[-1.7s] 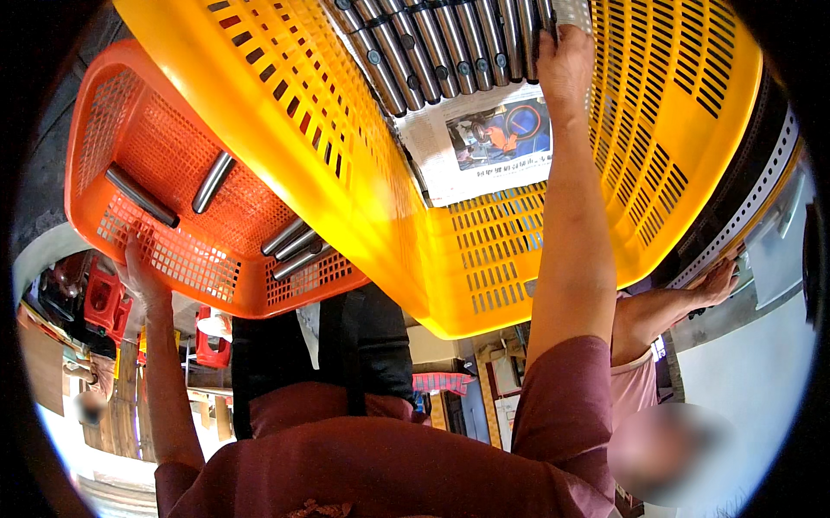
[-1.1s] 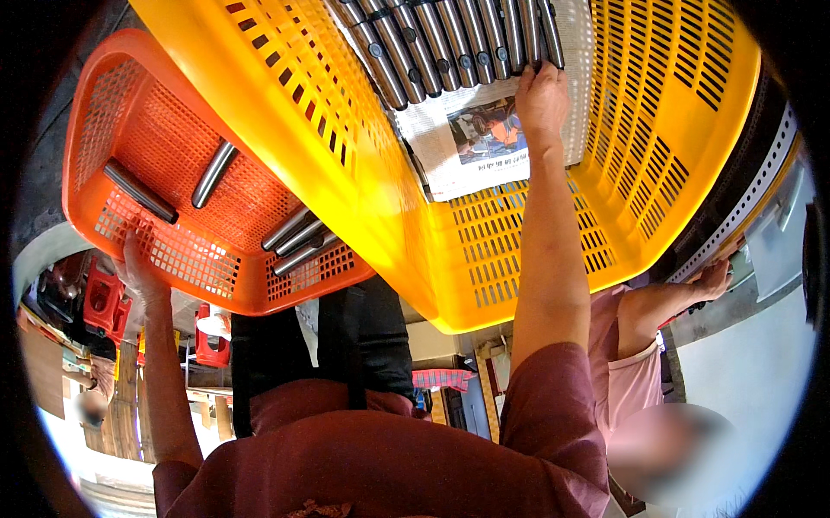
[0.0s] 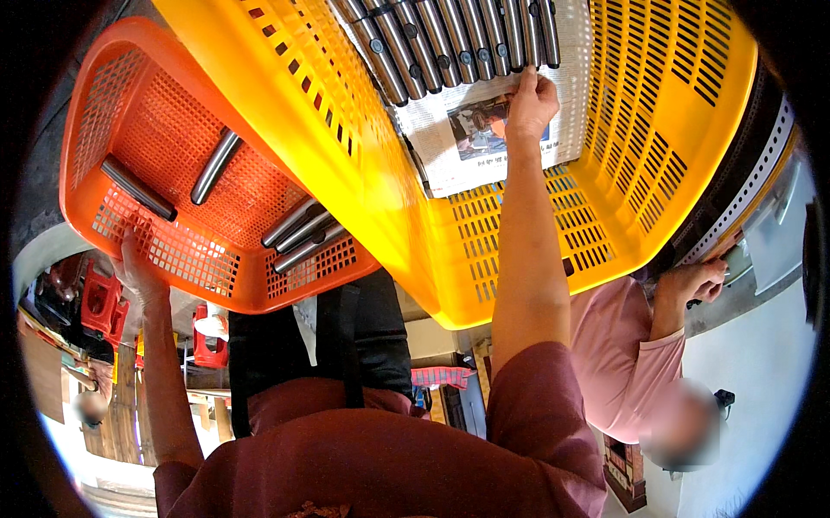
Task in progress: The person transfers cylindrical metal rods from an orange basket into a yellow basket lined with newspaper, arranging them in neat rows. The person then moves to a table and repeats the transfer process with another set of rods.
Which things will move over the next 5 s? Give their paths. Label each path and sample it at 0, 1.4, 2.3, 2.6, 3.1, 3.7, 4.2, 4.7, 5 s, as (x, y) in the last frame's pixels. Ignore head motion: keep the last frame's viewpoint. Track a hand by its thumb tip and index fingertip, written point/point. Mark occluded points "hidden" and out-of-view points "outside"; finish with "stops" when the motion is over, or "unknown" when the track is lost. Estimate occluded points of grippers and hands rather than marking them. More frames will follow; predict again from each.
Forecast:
orange plastic basket: (205, 181) (205, 181) (219, 188) (209, 183) (219, 166) (202, 190) (202, 185) (226, 170) (216, 181)
metal rod with black ends: (215, 168) (215, 168) (215, 168) (220, 131) (228, 264) (560, 17) (557, 13) (545, 18) (545, 18)
left hand: (124, 233)/(120, 218) (125, 234)/(121, 218) (140, 214)/(126, 200) (140, 211)/(131, 199) (138, 216)/(129, 200) (127, 235)/(118, 222) (127, 235)/(121, 221) (135, 231)/(133, 216) (130, 224)/(130, 203)
right hand: (528, 68)/(528, 75) (538, 75)/(549, 80) (249, 209)/(265, 207) (214, 134)/(255, 110) (277, 259)/(331, 198) (553, 30)/(566, 28) (563, 22)/(565, 19) (584, 38)/(592, 31) (405, 185)/(435, 114)

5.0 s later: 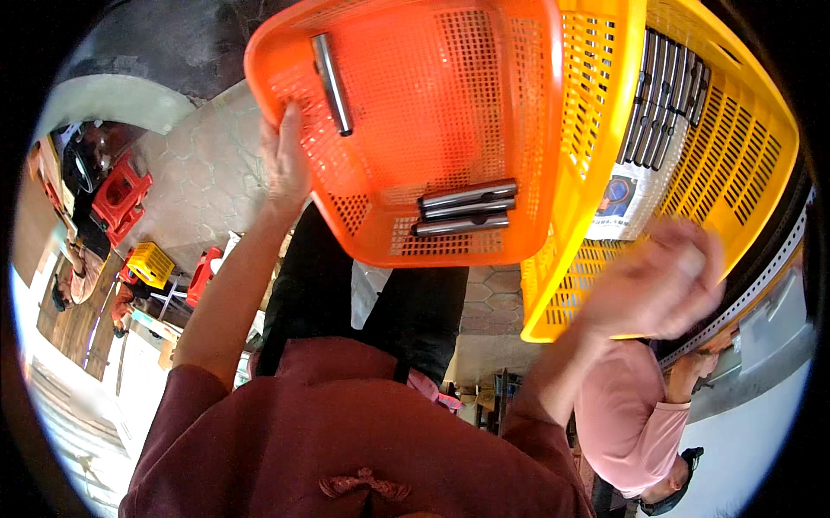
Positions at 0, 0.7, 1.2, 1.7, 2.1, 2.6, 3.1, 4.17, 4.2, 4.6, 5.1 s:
orange plastic basket: (409, 127) (412, 108) (359, 124) (341, 132) (359, 121) (399, 130) (407, 141) (346, 122) (346, 123) (333, 137) (340, 131)
metal rod with black ends: (332, 84) (508, 217) (678, 144) (681, 140) (679, 139) hidden hidden hidden hidden hidden hidden
metal rod with black ends: (468, 208) (468, 208) (468, 208) (468, 208) (468, 208) (468, 208) (463, 206) (685, 150) (685, 150) (678, 143) (679, 143)
left hand: (294, 107)/(297, 89) (291, 100)/(294, 81) (256, 110)/(265, 100) (250, 114)/(258, 105) (249, 114)/(269, 102) (274, 107)/(287, 98) (305, 92)/(300, 70) (254, 114)/(258, 105) (253, 115)/(257, 106) (248, 118)/(250, 113) (247, 120)/(258, 111)
right hand: (664, 214)/(673, 194) (489, 225)/(531, 189) (672, 154)/(680, 153) (672, 143)/(676, 141) (672, 144)/(675, 146) (718, 205)/(721, 202) (491, 185)/(487, 171) (686, 156)/(680, 150) (683, 152)/(679, 148) (675, 150)/(678, 155) (676, 150)/(682, 152)

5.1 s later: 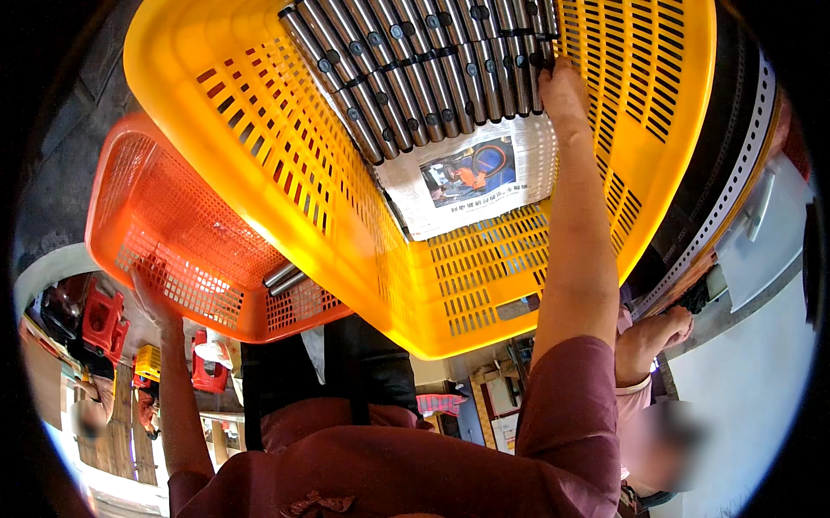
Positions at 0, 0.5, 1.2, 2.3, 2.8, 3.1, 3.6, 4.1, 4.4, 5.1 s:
orange plastic basket: (205, 236) (204, 236) (206, 237) (228, 211) (221, 205) (221, 203) (220, 205) (217, 209) (215, 211) (212, 214)
metal rod with black ends: (279, 275) (279, 275) (279, 275) (266, 263) (366, 353) (385, 141) (464, 122) (558, 64) stops
left hand: (134, 272)/(142, 255) (133, 271)/(142, 254) (133, 271)/(143, 252) (144, 255)/(144, 234) (140, 258)/(142, 240) (139, 254)/(143, 239) (139, 256)/(143, 239) (137, 261)/(144, 244) stops
right hand: (546, 73)/(557, 70) (549, 71)/(557, 66) (548, 65)/(560, 65) (279, 262)/(280, 255) (327, 344)/(350, 321) (378, 160)/(397, 130) (444, 129)/(466, 113) (556, 81)/(570, 77) (562, 90)/(571, 87) (560, 93)/(570, 81)

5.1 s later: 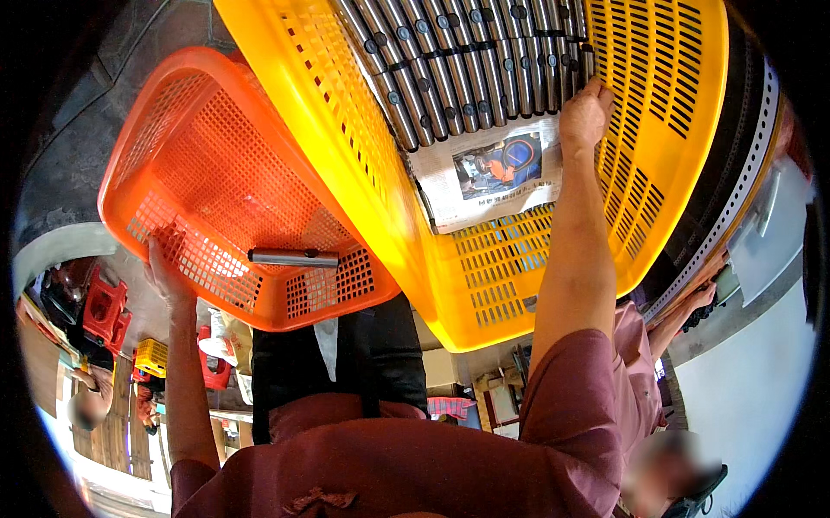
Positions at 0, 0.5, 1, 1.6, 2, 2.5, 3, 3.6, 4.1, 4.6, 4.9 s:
orange plastic basket: (233, 194) (235, 196) (232, 206) (231, 204) (235, 199) (233, 208) (232, 212) stops
metal rod with black ends: (587, 67) (587, 64) (586, 62) (588, 64) (583, 84) (585, 74) (582, 72) (582, 80) stops
left hand: (150, 240)/(159, 224) (157, 239)/(160, 228) (153, 247)/(158, 238) (152, 249)/(156, 241) (155, 244)/(159, 237) (152, 245)/(157, 236) (150, 247)/(156, 239) stops
right hand: (584, 93)/(593, 83) (588, 86)/(592, 82) (587, 82)/(592, 77) (587, 81)/(593, 78) (461, 108)/(477, 84) (573, 99)/(591, 85) (573, 91)/(589, 75) (563, 100)/(586, 103) (515, 63)/(561, 63) (545, 75)/(579, 77) (579, 113)/(588, 110)

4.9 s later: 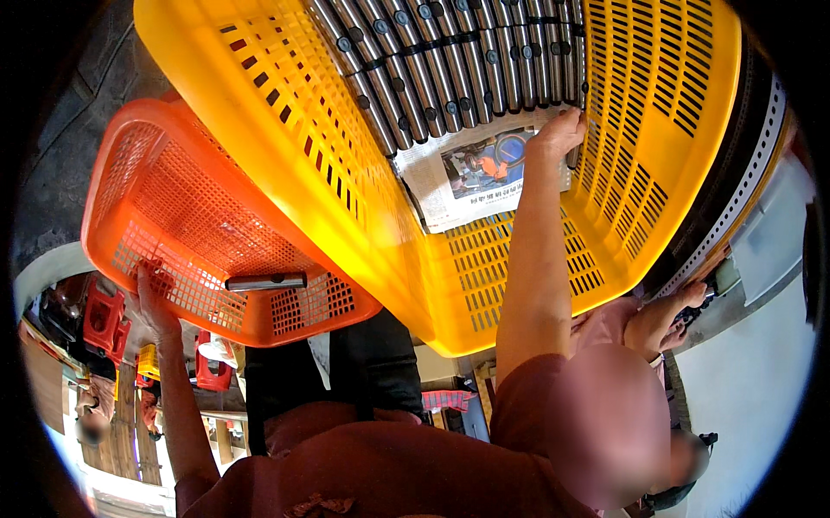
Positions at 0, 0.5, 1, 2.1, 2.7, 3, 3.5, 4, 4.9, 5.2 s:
orange plastic basket: (214, 227) (216, 222) (218, 214) (235, 224) (172, 225) (162, 265) (143, 293) (143, 301) (158, 346) (205, 372)
metal rod with black ends: (266, 281) (266, 281) (266, 281) (269, 278) (411, 371) (527, 191) (404, 160) (413, 158) hidden hidden
left hand: (138, 269)/(135, 255) (137, 269)/(140, 255) (138, 264)/(142, 250) (182, 262)/(188, 243) (138, 313)/(133, 279) (139, 345)/(133, 307) (149, 374)/(145, 335) (151, 376)/(146, 343) (187, 379)/(184, 369) (228, 396)/(225, 384)
right hand: (577, 106)/(586, 102) (562, 105)/(580, 101) (565, 99)/(569, 102) (267, 311)/(253, 280) (287, 419)/(321, 431) (501, 222)/(514, 211) (410, 186)/(420, 175) (414, 185)/(426, 173) (469, 253)/(475, 245) (446, 257)/(466, 240)

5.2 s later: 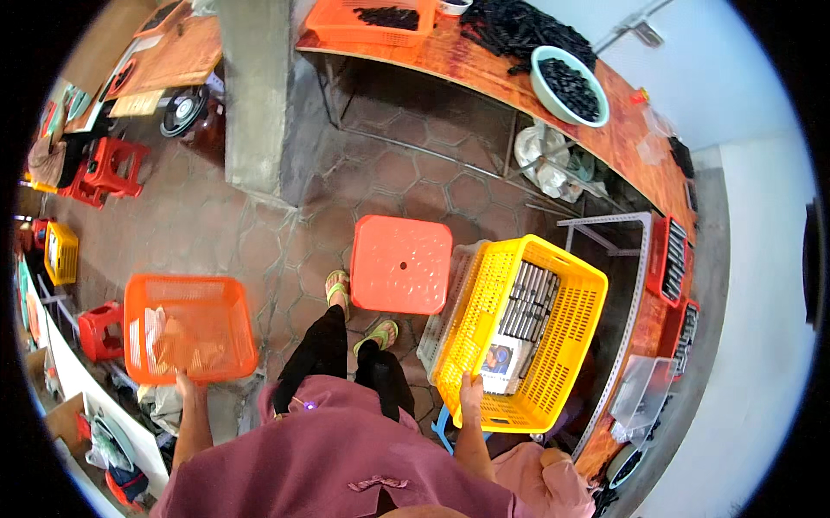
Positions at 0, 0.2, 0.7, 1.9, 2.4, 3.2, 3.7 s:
orange plastic basket: (189, 329) (183, 356) (156, 322) (284, 206) (357, 172) (527, 214) (621, 187)
left hand: (183, 364)/(187, 357) (183, 390)/(190, 382) (154, 356)/(162, 351) (232, 244)/(243, 235) (171, 262)/(179, 266) (203, 234)/(206, 238) (229, 191)/(234, 190)
right hand: (467, 372)/(472, 376) (464, 371)/(471, 371) (427, 369)/(441, 370) (335, 289)/(342, 271) (349, 262)/(352, 249) (501, 276)/(502, 269) (607, 222)/(598, 222)

